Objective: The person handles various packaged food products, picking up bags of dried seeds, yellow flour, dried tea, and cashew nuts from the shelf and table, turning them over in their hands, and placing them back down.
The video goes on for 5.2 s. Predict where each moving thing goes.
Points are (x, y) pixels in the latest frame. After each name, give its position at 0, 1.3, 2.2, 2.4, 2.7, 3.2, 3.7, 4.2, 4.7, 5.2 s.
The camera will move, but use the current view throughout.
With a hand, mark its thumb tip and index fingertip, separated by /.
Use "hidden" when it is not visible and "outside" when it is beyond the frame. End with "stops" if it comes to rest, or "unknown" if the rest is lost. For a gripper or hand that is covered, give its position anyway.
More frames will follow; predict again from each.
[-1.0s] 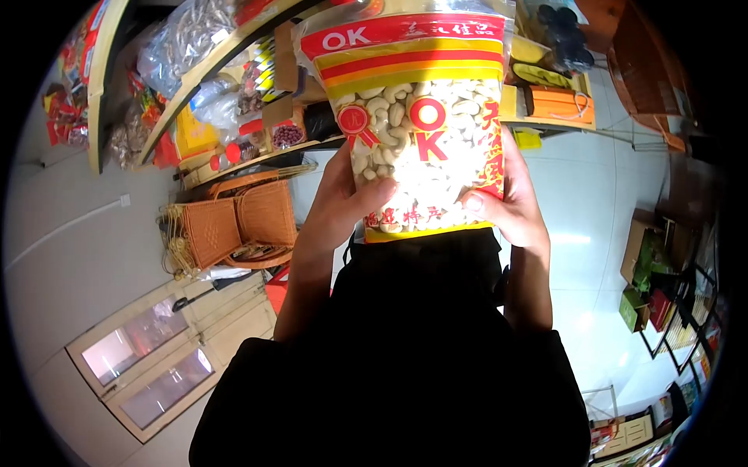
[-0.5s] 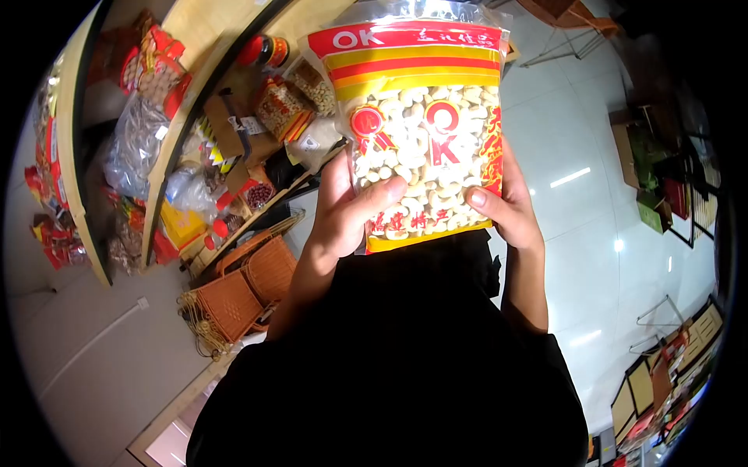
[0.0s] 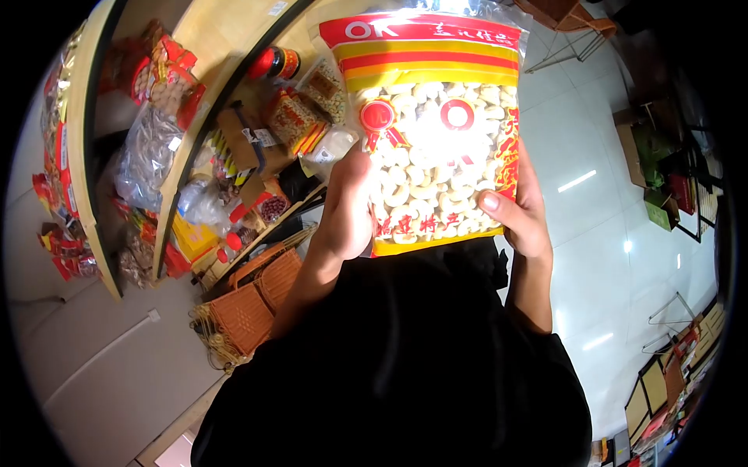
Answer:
red and yellow OK bag of cashews: (430, 134) (198, 55) (230, 30) (228, 32) (225, 36) stops
red and yellow OK bag of cashews: (296, 120) (296, 120) (296, 120) (296, 120) (296, 120) (290, 121) (297, 120) (292, 130) (275, 123) (196, 140)
left hand: (360, 152)/(402, 121) (195, 100)/(189, 88) (103, 254)/(94, 246) (104, 250)/(94, 240) (139, 203)/(134, 186) (292, 148)/(286, 144) (303, 141)/(296, 142) (302, 148)/(303, 146) (293, 138)/(289, 134) (227, 100)/(210, 89)

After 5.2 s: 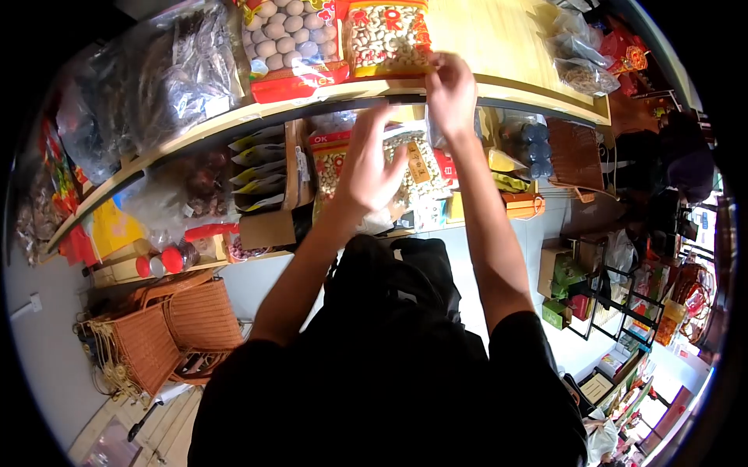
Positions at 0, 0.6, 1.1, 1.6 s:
red and yellow OK bag of cashews: (388, 35) (386, 24) (442, 64) (363, 208)
left hand: (399, 144)/(392, 107) (399, 48)/(362, 24) (407, 74)/(384, 46) (347, 231)/(339, 204)
right hand: (431, 70)/(430, 59) (420, 43)/(435, 34) (473, 103)/(493, 82) (394, 237)/(402, 212)

